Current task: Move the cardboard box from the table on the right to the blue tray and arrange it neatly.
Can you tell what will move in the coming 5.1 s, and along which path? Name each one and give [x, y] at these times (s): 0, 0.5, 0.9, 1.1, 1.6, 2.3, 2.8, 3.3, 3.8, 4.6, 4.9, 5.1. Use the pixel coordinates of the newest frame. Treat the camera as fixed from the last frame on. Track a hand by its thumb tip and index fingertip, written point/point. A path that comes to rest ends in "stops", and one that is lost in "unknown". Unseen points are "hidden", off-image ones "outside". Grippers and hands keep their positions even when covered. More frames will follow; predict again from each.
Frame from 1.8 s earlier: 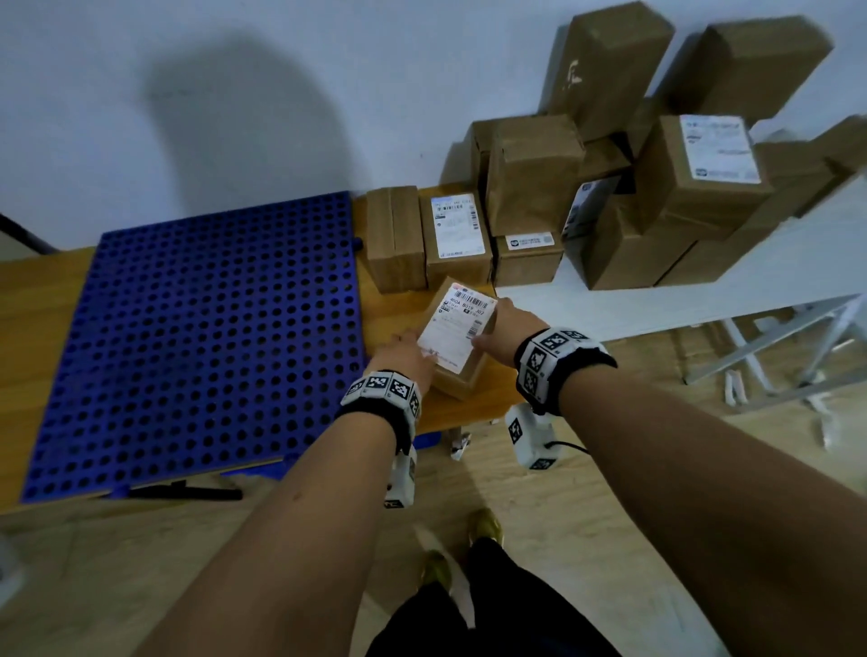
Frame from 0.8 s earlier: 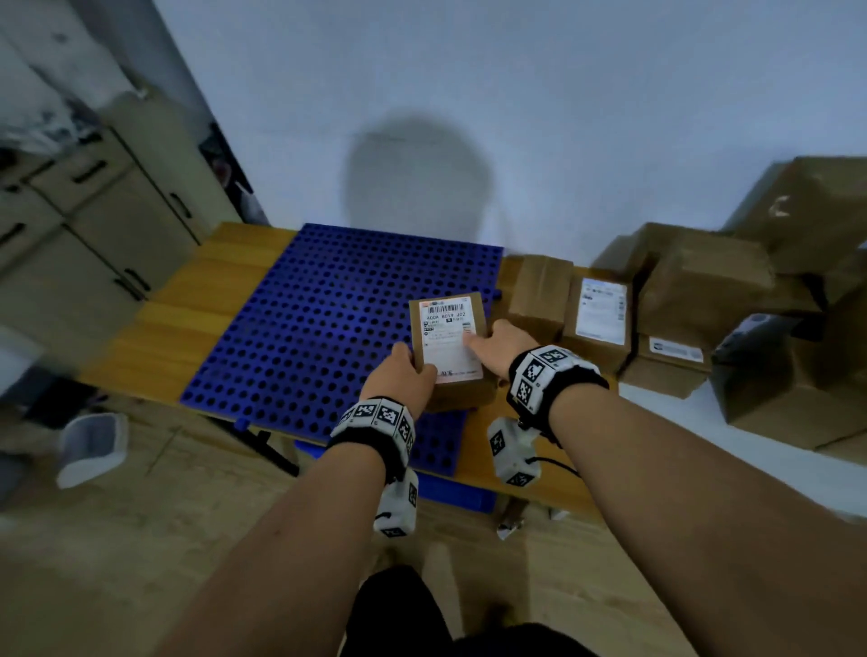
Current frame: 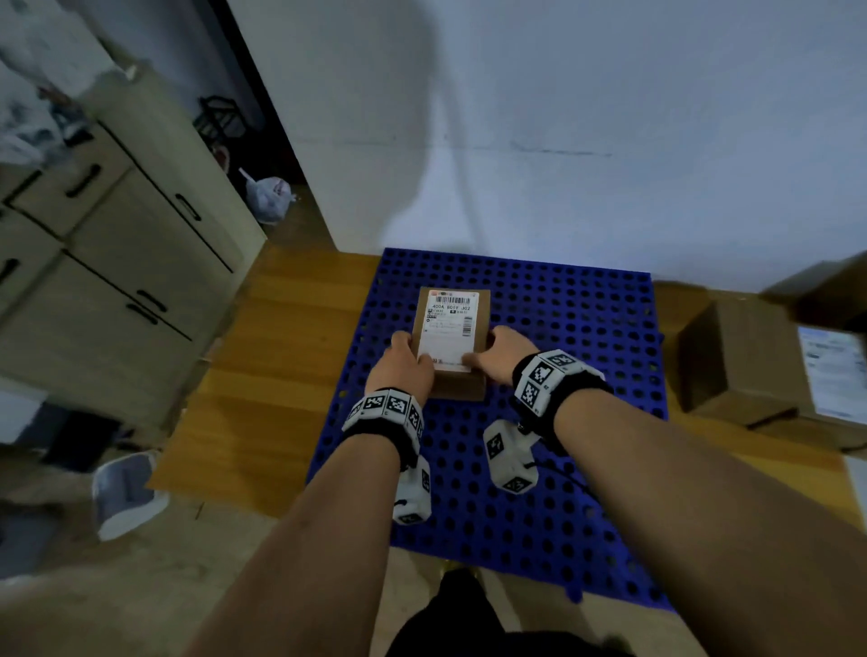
cardboard box with white label: [451, 339] [432, 320] [434, 323] [426, 323] stops
cardboard box with red-marked label: [738, 359] [738, 359] [738, 359] [738, 359] [738, 359] [719, 391] [684, 384] [599, 383] [528, 349] [508, 336] stops
left hand: [423, 352]/[408, 339] [407, 332]/[390, 319] [418, 334]/[399, 305] [499, 325]/[483, 293] [732, 388]/[711, 357] [716, 402]/[679, 398] [660, 428]/[635, 421] [585, 403]/[567, 396] [479, 346]/[474, 320] [470, 347]/[460, 314] [478, 349]/[474, 307] [541, 349]/[543, 310]
right hand: [460, 358]/[481, 344] [440, 334]/[461, 320] [485, 329]/[503, 318] [583, 337]/[585, 321] [824, 393]/[812, 371] [787, 423]/[781, 421] [731, 399]/[742, 401] [632, 407]/[647, 375] [558, 368]/[568, 343] [537, 361]/[539, 339] [568, 355]/[574, 344] [641, 365]/[643, 363]

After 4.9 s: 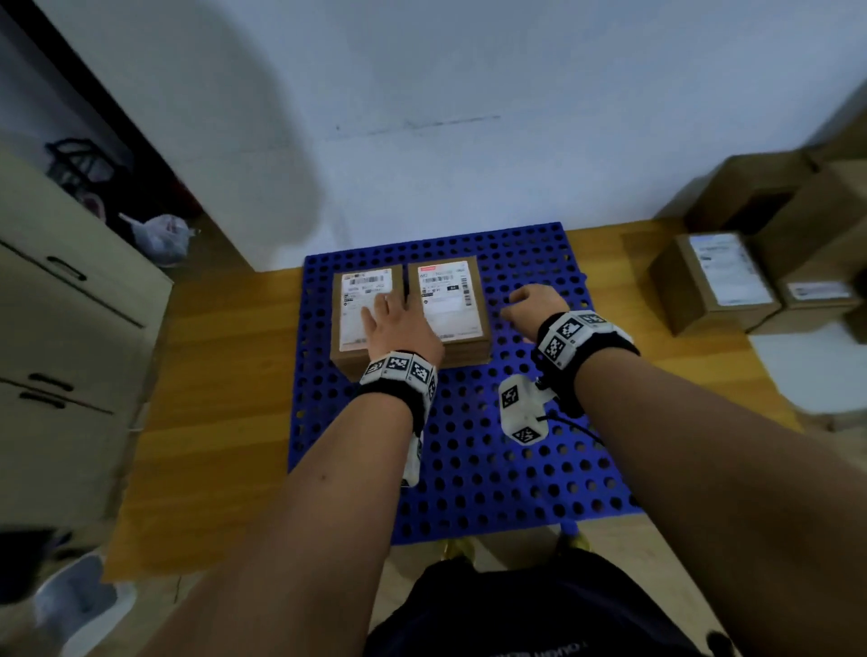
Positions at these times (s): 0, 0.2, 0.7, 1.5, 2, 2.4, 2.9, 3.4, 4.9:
cardboard box with blue-marked label: [715, 282] [715, 282] [710, 274] [675, 295] [642, 265] [562, 298] [527, 300] stops
left hand: [423, 329]/[408, 291] [480, 313]/[473, 276] [655, 310]/[648, 281] [685, 321]/[666, 319] [631, 290]/[612, 287] [545, 321]/[532, 316] [482, 332]/[472, 298] [479, 327]/[473, 301] outside/[827, 212]
right hand: [506, 312]/[508, 301] [571, 303]/[572, 301] [748, 293]/[758, 279] [731, 304]/[733, 312] [692, 268]/[691, 276] [594, 307]/[600, 301] [558, 320]/[567, 302] [542, 320]/[557, 301] outside

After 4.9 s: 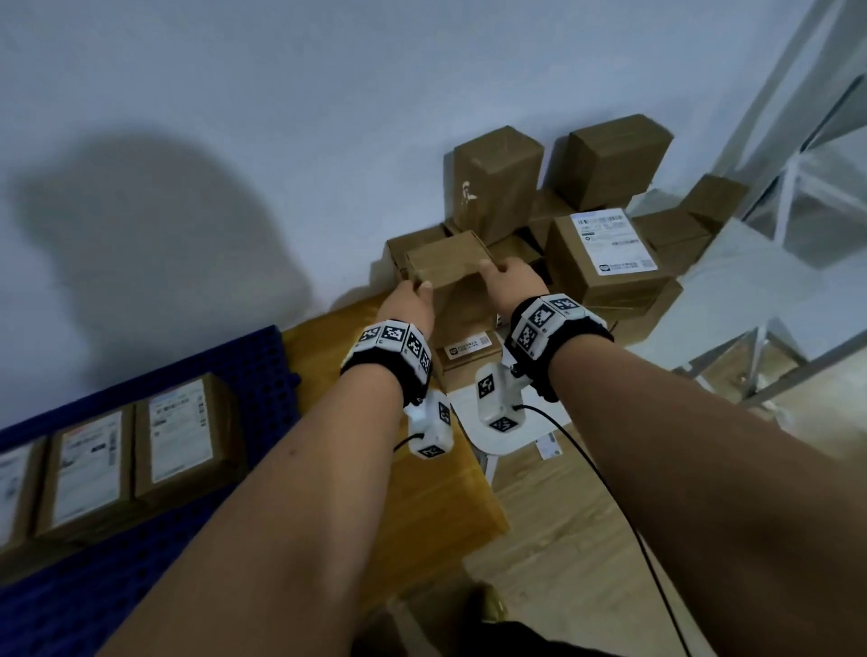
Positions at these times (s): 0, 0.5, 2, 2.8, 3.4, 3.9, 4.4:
cardboard box with red-marked label: [452, 278] [433, 294] [69, 640] [35, 615] [44, 598] [41, 596] [23, 614]
left hand: [424, 277]/[417, 292] [403, 312]/[399, 309] outside outside outside outside [78, 597]/[83, 535]
right hand: [483, 256]/[498, 267] [464, 296]/[473, 306] outside outside outside [2, 637]/outside [195, 581]/[224, 571]

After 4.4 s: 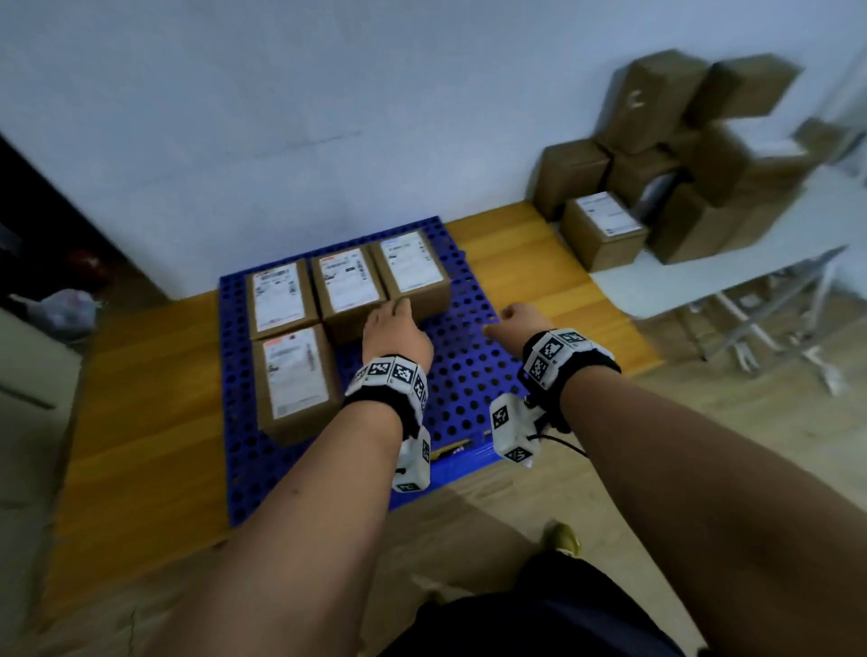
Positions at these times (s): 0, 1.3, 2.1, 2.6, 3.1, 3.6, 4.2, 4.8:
cardboard box with barcode label: [604, 229] [606, 218] [603, 232] [548, 278] [452, 337] [397, 354] [371, 355] [370, 353]
left hand: [412, 325]/[400, 294] [608, 230]/[598, 233] [608, 249]/[587, 242] [556, 298]/[530, 293] [454, 358]/[428, 362] [365, 370]/[357, 357] [345, 376]/[328, 353] [345, 374]/[338, 355]
right hand: [486, 327]/[496, 329] [642, 224]/[642, 228] [633, 228]/[636, 233] [585, 285]/[583, 282] [483, 338]/[494, 336] [428, 353]/[430, 342] [406, 354]/[404, 337] [401, 353]/[405, 335]

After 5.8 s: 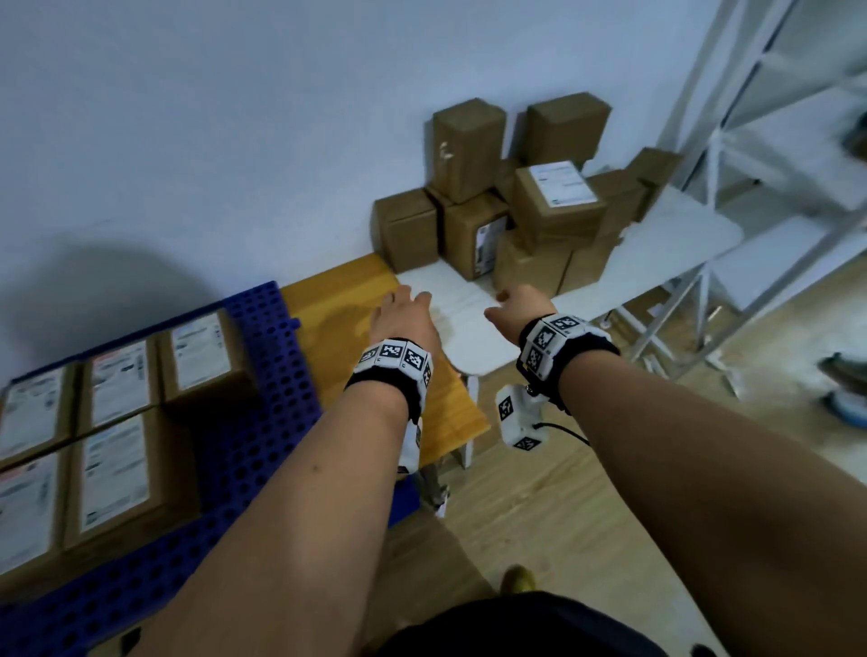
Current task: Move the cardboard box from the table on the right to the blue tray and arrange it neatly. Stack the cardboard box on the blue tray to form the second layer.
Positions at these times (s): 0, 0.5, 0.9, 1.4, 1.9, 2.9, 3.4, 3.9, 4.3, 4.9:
cardboard box with barcode label: [557, 202] [557, 202] [555, 192] [549, 202] [490, 281] [247, 441] [229, 440] [219, 432] [217, 432] [203, 432]
left hand: [420, 325]/[425, 292] [533, 235]/[519, 219] [544, 205]/[526, 220] [527, 215]/[515, 216] [465, 309]/[470, 297] [209, 490]/[212, 471] [149, 486]/[141, 459] [162, 476]/[151, 473] [160, 474]/[149, 469] [238, 394]/[239, 379]
right hand: [492, 311]/[497, 301] [596, 225]/[609, 217] [590, 194]/[600, 203] [575, 202]/[586, 211] [505, 278]/[515, 288] [250, 463]/[279, 436] [240, 451]/[263, 432] [230, 444]/[250, 429] [228, 445]/[246, 437] [310, 375]/[335, 366]

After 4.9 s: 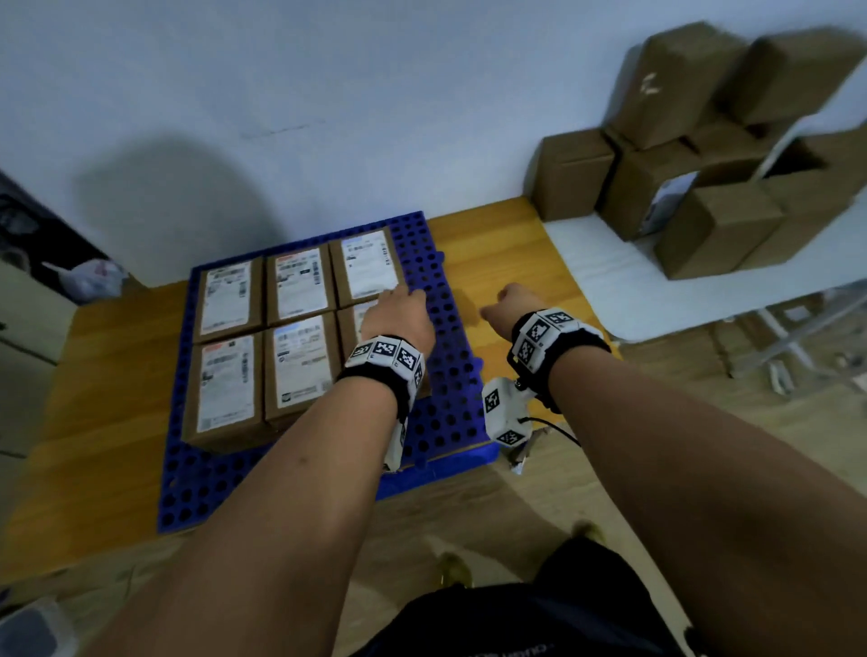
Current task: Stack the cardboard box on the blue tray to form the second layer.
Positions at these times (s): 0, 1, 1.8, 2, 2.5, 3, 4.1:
cardboard box with QR-code label: [715, 230] [703, 227] [646, 248] [623, 266] [616, 294] [586, 242] [262, 238]
left hand: [421, 313]/[417, 299] [722, 219]/[707, 203] [670, 237]/[652, 237] [646, 258]/[635, 255] [629, 290]/[618, 304] [608, 252]/[597, 253] [205, 280]/[220, 275]
right hand: [484, 307]/[502, 303] [777, 215]/[775, 212] [721, 235]/[721, 235] [703, 236]/[688, 252] [677, 269]/[674, 296] [641, 230]/[643, 241] [259, 262]/[285, 249]

